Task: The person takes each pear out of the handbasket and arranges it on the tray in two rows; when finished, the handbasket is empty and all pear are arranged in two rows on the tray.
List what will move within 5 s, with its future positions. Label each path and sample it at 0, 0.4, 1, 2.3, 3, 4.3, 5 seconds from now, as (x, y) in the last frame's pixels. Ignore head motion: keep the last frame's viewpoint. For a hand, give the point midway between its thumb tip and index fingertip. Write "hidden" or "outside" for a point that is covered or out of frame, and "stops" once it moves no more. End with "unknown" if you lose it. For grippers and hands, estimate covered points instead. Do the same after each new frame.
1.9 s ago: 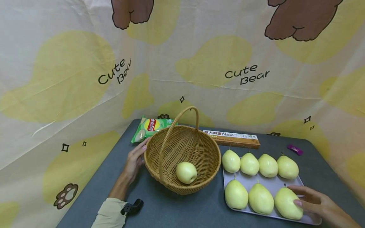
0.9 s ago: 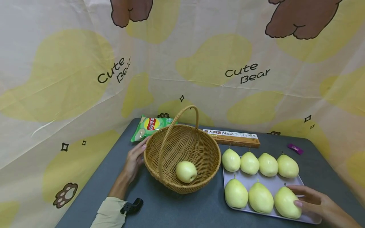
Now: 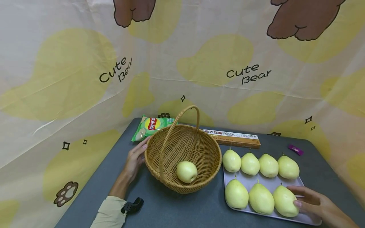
right hand: (288, 194) (289, 192) (292, 174) (230, 149) (212, 143) (183, 142) (179, 147)

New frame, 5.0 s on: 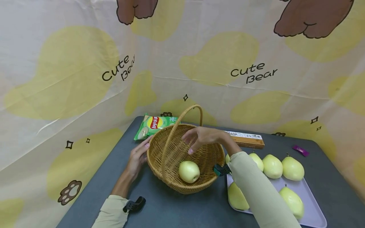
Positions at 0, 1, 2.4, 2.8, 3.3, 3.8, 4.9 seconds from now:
pale yellow pear: (189, 172) (189, 172) (188, 167) (188, 158) (194, 152) (208, 148) (248, 161)
right hand: (182, 147) (182, 160) (182, 166) (184, 155) (191, 147) (205, 144) (246, 156)

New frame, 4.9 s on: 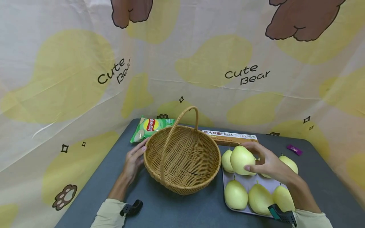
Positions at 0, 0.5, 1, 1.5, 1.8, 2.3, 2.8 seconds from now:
pale yellow pear: (243, 161) (261, 167) (276, 173) (288, 177) (298, 181) (308, 191) (310, 200)
right hand: (241, 156) (259, 163) (276, 168) (289, 171) (298, 175) (307, 183) (309, 192)

